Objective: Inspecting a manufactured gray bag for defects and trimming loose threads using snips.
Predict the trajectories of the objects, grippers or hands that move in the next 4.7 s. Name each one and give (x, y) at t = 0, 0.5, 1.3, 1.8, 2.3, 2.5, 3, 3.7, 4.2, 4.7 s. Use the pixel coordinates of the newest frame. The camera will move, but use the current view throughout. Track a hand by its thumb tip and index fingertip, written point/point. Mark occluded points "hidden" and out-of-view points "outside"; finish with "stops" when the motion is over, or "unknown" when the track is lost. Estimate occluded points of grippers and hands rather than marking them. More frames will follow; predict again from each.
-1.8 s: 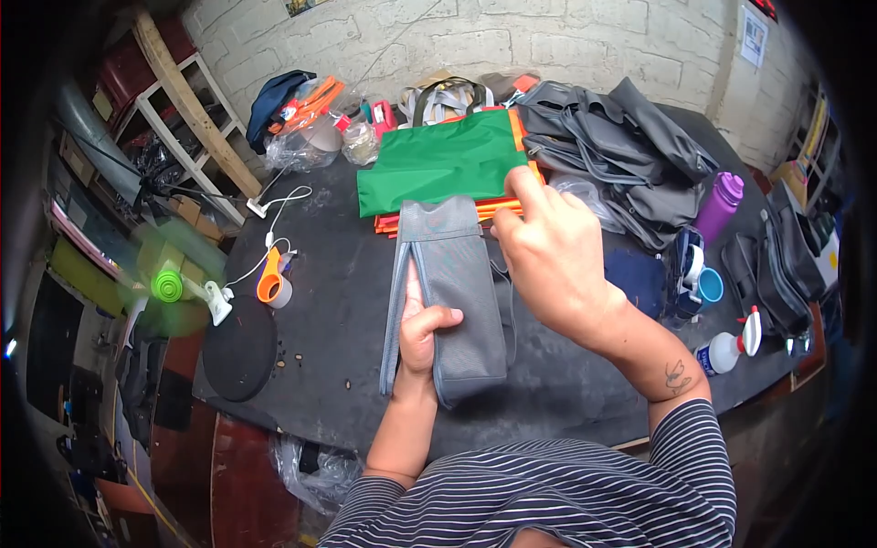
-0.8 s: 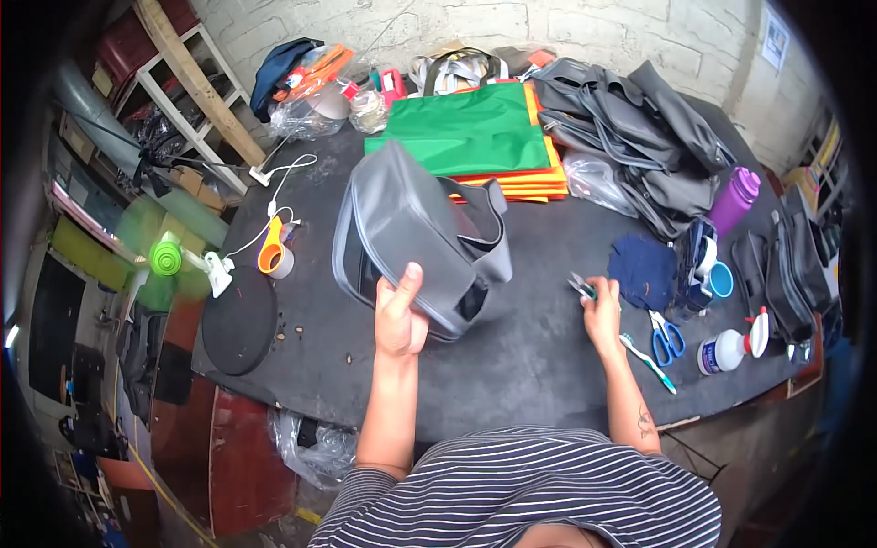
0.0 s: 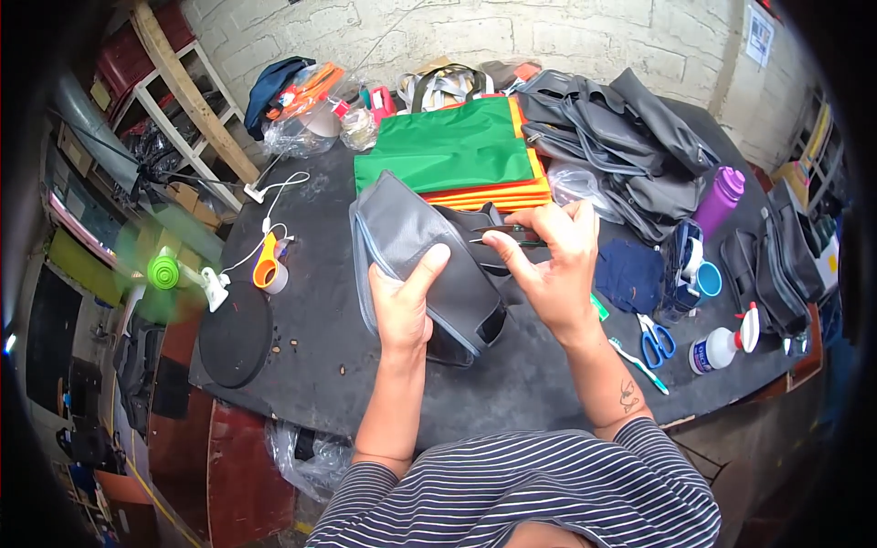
gray zippered bag with strap: (428, 269) (433, 263) (430, 267) (405, 271) (387, 286) (393, 285) (414, 282) (416, 290) (433, 298) (439, 297)
green thread snips: (504, 242) (510, 238) (505, 240) (564, 236) (564, 313) (564, 313) (564, 313) (562, 312) (480, 263) (488, 279)
left hand: (444, 249)/(424, 217) (461, 247)/(450, 222) (448, 252)/(437, 223) (358, 266)/(366, 221) (350, 286)/(330, 256) (356, 291)/(338, 260) (381, 280)/(364, 249) (398, 278)/(403, 255) (398, 283)/(420, 256) (399, 278)/(422, 249)
right hand: (491, 242)/(517, 223) (505, 238)/(532, 226) (497, 247)/(530, 241) (552, 247)/(571, 232) (509, 314)/(507, 315) (481, 298)/(445, 323) (507, 282)/(496, 288) (574, 320)/(575, 306) (505, 253)/(499, 241) (509, 273)/(501, 261)

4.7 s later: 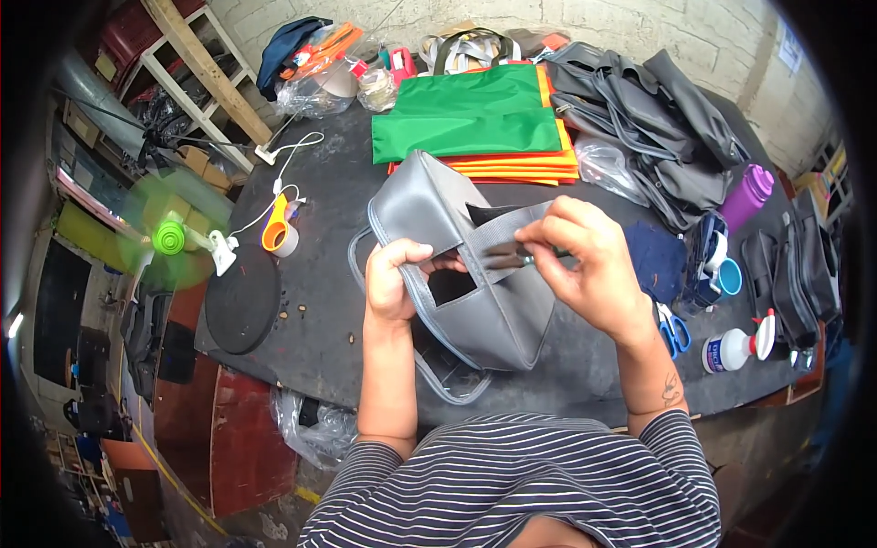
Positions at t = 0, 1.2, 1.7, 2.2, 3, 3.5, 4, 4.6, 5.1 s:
gray zippered bag with strap: (459, 270) (455, 269) (457, 270) (454, 272) (453, 278) (449, 269) (430, 278) (443, 308) (414, 310)
green thread snips: (518, 256) (514, 271) (504, 251) (507, 263) (611, 304) stops
left hand: (418, 247)/(443, 216) (427, 245)/(452, 218) (428, 245)/(454, 219) (414, 240)/(441, 213) (469, 294)/(462, 267) (451, 291)/(444, 259) (425, 323)/(431, 273) (444, 307)/(456, 255) (429, 315)/(443, 264)
right hand: (538, 250)/(531, 236) (538, 276)/(540, 266) (528, 261)/(519, 244) (539, 271)/(541, 262) (533, 332)/(555, 281) (535, 330)/(510, 349) (478, 312)/(475, 318) (490, 311)/(498, 228) (483, 331)/(489, 286)

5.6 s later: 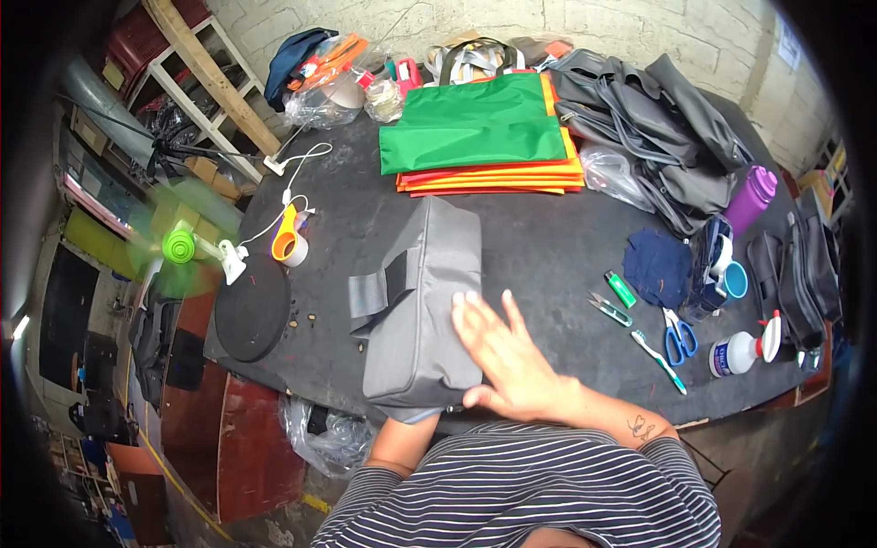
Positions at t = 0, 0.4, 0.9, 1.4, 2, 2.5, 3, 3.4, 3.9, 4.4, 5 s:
gray zippered bag with strap: (425, 304) (448, 326) (444, 330) (449, 304) (465, 318) (455, 294) (487, 269) (465, 263) (442, 261) (437, 254) (438, 254)
left hand: (429, 326)/(451, 279) (426, 336)/(452, 291) (389, 314)/(429, 273) (373, 283)/(429, 250) (384, 271)/(457, 255) (375, 249)/(437, 227) (436, 277)/(468, 253) (380, 262)/(400, 227) (491, 258)/(500, 240) (458, 261)/(490, 240) (433, 208)/(501, 207)
right hand: (457, 404)/(458, 314) (489, 241)/(488, 239) (506, 243)/(505, 248) (571, 199)/(538, 211) (546, 212)/(546, 222) (591, 233)/(564, 248) (581, 234)/(547, 220) (556, 299)/(547, 292) (561, 255)/(564, 214) (517, 234)/(508, 193) (513, 249)/(504, 185)

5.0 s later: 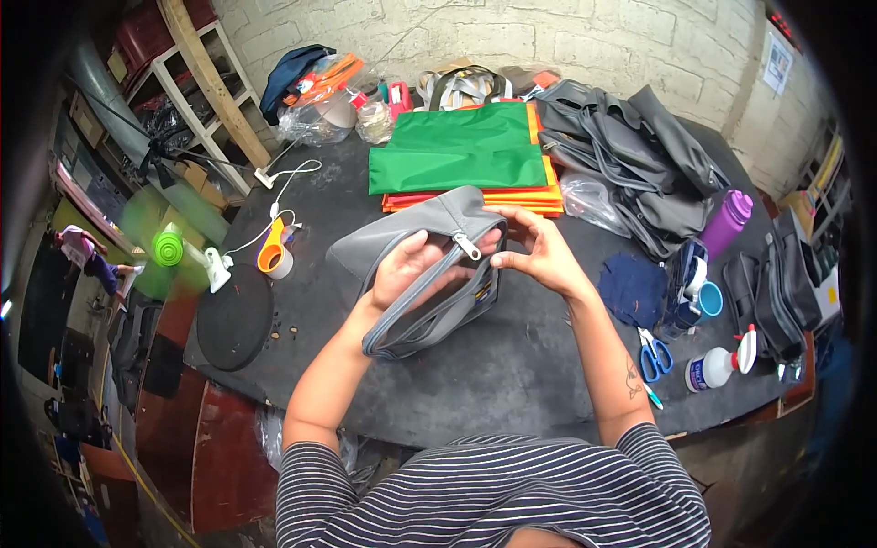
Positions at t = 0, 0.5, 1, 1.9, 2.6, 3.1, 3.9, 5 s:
gray zippered bag with strap: (422, 270) (414, 276) (404, 255) (437, 263) (510, 260) (455, 286) (492, 266) (505, 263)
left hand: (420, 226)/(483, 229) (425, 235)/(456, 244) (480, 239)/(468, 225) (484, 245)/(462, 218) (480, 223)/(463, 219) (533, 257)/(515, 253) (389, 262)/(387, 271) (408, 284)/(400, 262)
right hand: (493, 268)/(486, 208) (477, 264)/(465, 218) (498, 239)/(493, 213) (510, 253)/(505, 231) (603, 246)/(603, 233) (530, 283)/(550, 257) (556, 261)/(569, 230) (599, 234)/(603, 216)

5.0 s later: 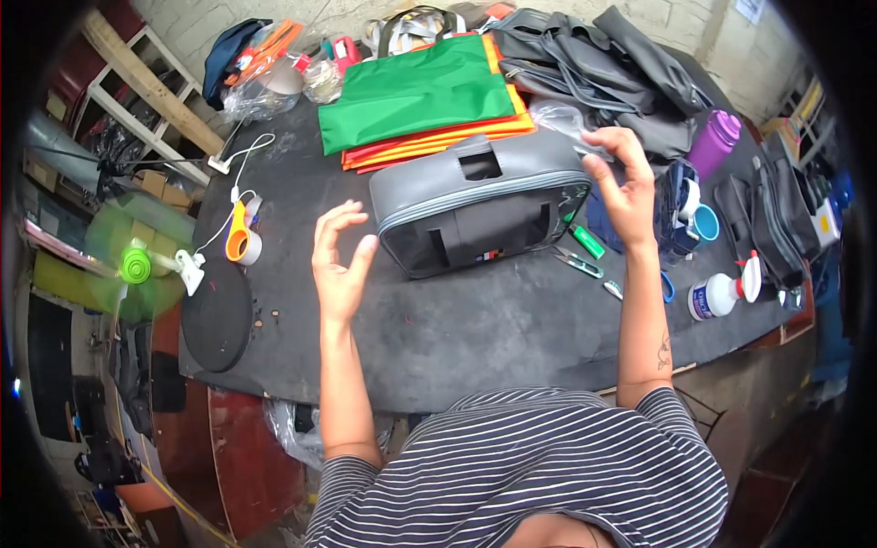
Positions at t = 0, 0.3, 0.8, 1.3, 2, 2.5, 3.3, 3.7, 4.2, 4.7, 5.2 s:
gray zippered bag with strap: (480, 203) (479, 201) (485, 202) (487, 197) (466, 179) (472, 197) (424, 197) (419, 198) (412, 204) (447, 247) (448, 245)
left hand: (377, 243)/(364, 221) (434, 224)/(420, 190) (413, 209)/(410, 170) (474, 176)/(481, 129) (446, 108)/(448, 114) (419, 160)/(433, 150) (430, 164)/(419, 165) (381, 236)/(382, 235) (425, 198)/(419, 174) (405, 188)/(438, 189) (437, 214)/(463, 210)
right hand: (582, 159)/(584, 139) (534, 197)/(541, 167) (582, 195)/(601, 154) (588, 276)/(591, 273) (587, 281)/(590, 278) (588, 282)/(590, 279) (539, 257)/(541, 255) (446, 249)/(453, 216) (448, 257)/(446, 233) (469, 263)/(472, 232) (472, 252)/(455, 239)

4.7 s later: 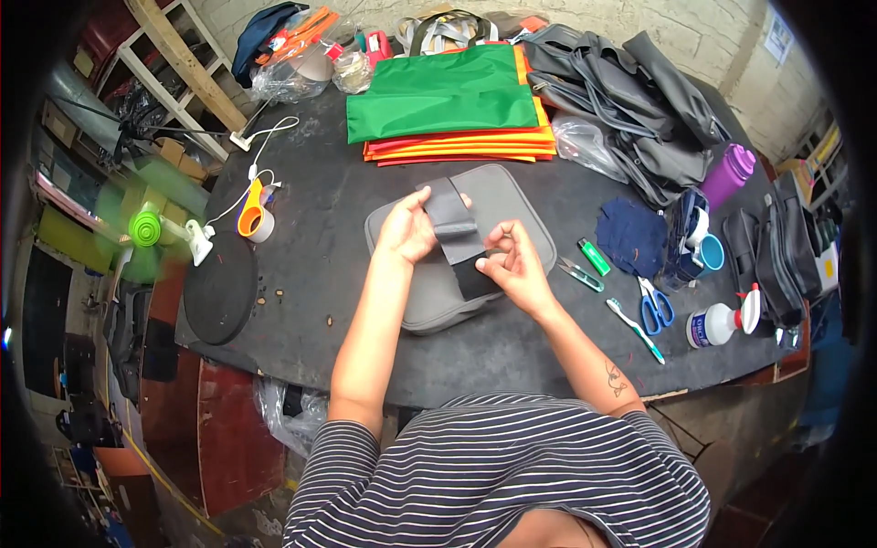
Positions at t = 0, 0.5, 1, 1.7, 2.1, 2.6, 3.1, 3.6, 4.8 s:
gray zippered bag with strap: (459, 247) (460, 244) (470, 244) (474, 257) (469, 259) (475, 255) (471, 248) (469, 248) (463, 251)
green thread snips: (581, 275) (581, 275) (581, 275) (581, 275) (581, 275) (581, 275) (581, 275) (581, 275) (482, 270)
left hand: (425, 185)/(456, 190) (453, 213)/(478, 212) (450, 213)/(486, 217) (513, 285)/(516, 260) (450, 198)/(480, 195) (454, 196)/(478, 194) (445, 177)/(462, 175) (366, 247)/(370, 237) (440, 326)/(442, 328)
right hand: (479, 264)/(485, 234) (483, 253)/(468, 238) (489, 235)/(488, 235) (492, 155)/(494, 154) (497, 301)/(502, 287) (507, 303)/(508, 293) (493, 289)/(498, 263) (619, 327)/(631, 311) (491, 280)/(485, 262)

